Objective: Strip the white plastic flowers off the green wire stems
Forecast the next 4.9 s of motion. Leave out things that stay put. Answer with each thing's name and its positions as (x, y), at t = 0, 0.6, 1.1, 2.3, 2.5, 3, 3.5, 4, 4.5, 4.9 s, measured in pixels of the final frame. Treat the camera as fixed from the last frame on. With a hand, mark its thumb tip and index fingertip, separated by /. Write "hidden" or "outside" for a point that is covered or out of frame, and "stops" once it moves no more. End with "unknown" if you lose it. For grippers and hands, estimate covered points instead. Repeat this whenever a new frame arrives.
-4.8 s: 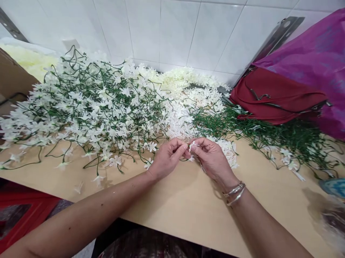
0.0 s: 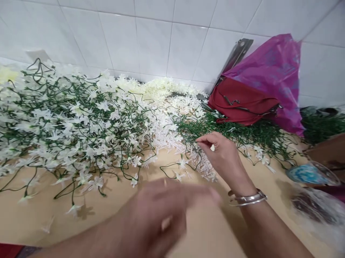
white plastic flower: hidden hidden hidden (174, 151) (173, 151) (174, 152) (177, 157) (175, 153) (177, 158) (185, 148)
left hand: (172, 192)/(195, 180) (172, 163)/(176, 164) (137, 129)/(148, 111) (175, 153)/(173, 154) (173, 152)/(172, 152) (173, 153)/(173, 154) (176, 158)/(178, 161) (175, 154)/(176, 153) (176, 158)/(178, 155) (173, 154)/(174, 150)
right hand: (199, 142)/(196, 143) (217, 137)/(210, 135) (206, 140)/(200, 138) (188, 153)/(185, 153) (189, 149)/(187, 146) (190, 147)/(193, 147) (188, 148)/(188, 150) (181, 156)/(182, 157) (177, 156)/(178, 153) (187, 147)/(190, 149)

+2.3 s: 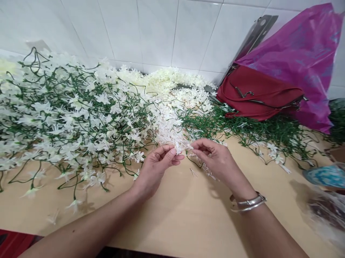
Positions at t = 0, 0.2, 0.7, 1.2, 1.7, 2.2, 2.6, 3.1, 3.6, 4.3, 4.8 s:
bent green wire stem: hidden hidden hidden hidden hidden hidden hidden hidden (182, 147) (178, 166) (177, 170)
white plastic flower: (178, 148) (178, 148) (178, 149) (182, 154) (180, 150) (181, 155) (190, 144) (192, 143) (198, 142) (191, 151) (185, 153)
left hand: (179, 150)/(177, 150) (178, 148)/(176, 149) (177, 150)/(177, 151) (180, 154)/(182, 158) (179, 151)/(181, 150) (181, 155)/(182, 152) (178, 150)/(178, 146) (178, 130)/(179, 131) (175, 140)/(173, 144) (180, 151)/(180, 152) (181, 153)/(179, 156)
right hand: (194, 150)/(190, 150) (195, 146)/(193, 142) (196, 144)/(200, 144) (193, 145)/(194, 146) (186, 153)/(187, 154) (182, 153)/(183, 150) (193, 143)/(195, 145) (195, 142)/(196, 145) (198, 139)/(199, 139) (189, 149)/(190, 151) (183, 151)/(185, 154)

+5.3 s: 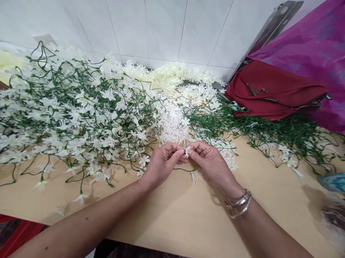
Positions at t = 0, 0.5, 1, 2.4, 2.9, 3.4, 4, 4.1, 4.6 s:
bent green wire stem: (182, 168) (180, 170) (181, 170) (172, 158) stops
left hand: (187, 150)/(183, 154) (184, 151)/(184, 153) (184, 150)/(183, 151) (179, 153)/(182, 150) (187, 158)/(185, 159) (184, 122)/(187, 119) (193, 141)/(191, 143) (196, 144)/(194, 146) (196, 145)/(195, 145)
right hand: (185, 150)/(187, 152) (188, 150)/(187, 148) (190, 151)/(193, 150) (201, 150)/(199, 147) (204, 145)/(199, 145) (201, 146)/(195, 147) (196, 145)/(195, 147) (197, 145)/(195, 148) (198, 145)/(198, 148)

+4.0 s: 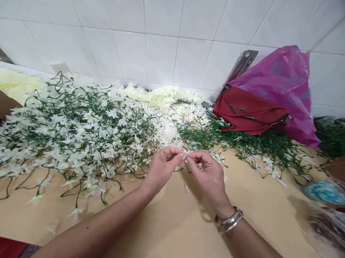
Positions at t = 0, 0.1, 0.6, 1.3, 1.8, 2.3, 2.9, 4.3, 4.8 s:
white plastic flower with stamens: (184, 156) (186, 158) (188, 156) (188, 156) (188, 158) (197, 151) hidden hidden (187, 159)
left hand: (185, 153)/(184, 156) (188, 156)/(186, 158) (188, 157)/(187, 157) (185, 159)/(187, 158) (191, 113)/(189, 109) (192, 120)/(191, 114) (192, 147)/(198, 141) (172, 219)/(179, 216) (151, 156)/(158, 152)
right hand: (188, 157)/(187, 159) (189, 158)/(188, 160) (190, 157)/(190, 160) (187, 156)/(187, 157) (189, 154)/(188, 161) (200, 148)/(198, 153) (196, 128)/(198, 130) (228, 195)/(231, 194) (190, 160)/(188, 159)

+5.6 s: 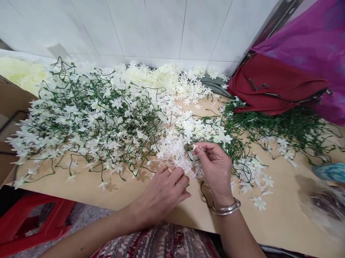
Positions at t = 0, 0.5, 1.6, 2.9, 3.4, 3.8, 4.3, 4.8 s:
white plastic flower with stamens: (195, 148) (199, 150) (191, 157) (194, 154) (192, 155) (192, 156) (192, 145) hidden
left hand: (188, 189)/(183, 185) (184, 170)/(186, 171) (184, 155)/(185, 157) (190, 151)/(190, 156) (188, 154)/(188, 159) (188, 155)/(188, 160) (187, 147)/(188, 149) unknown
right hand: (196, 148)/(195, 146) (199, 149)/(200, 149) (188, 157)/(190, 159) (193, 153)/(193, 155) (191, 154)/(192, 157) (190, 154)/(192, 158) (201, 145)/(196, 145) (207, 143)/(208, 143)

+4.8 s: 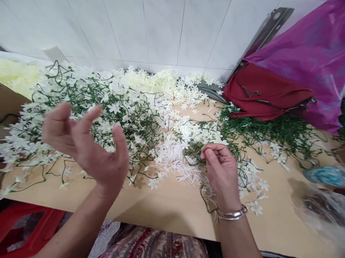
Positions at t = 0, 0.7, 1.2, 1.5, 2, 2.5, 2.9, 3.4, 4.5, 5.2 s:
small white plastic flower: hidden hidden hidden hidden (174, 149) (174, 153) (176, 154) (174, 152) (183, 153) (189, 152)
right hand: (205, 149)/(205, 148) (186, 156)/(189, 156) (199, 153)/(201, 152) (185, 158)/(181, 158) (180, 165)/(184, 165) (192, 155)/(193, 154) (193, 155)/(196, 154) (189, 161)/(191, 162) (192, 156)/(197, 159) (187, 154)/(191, 147)

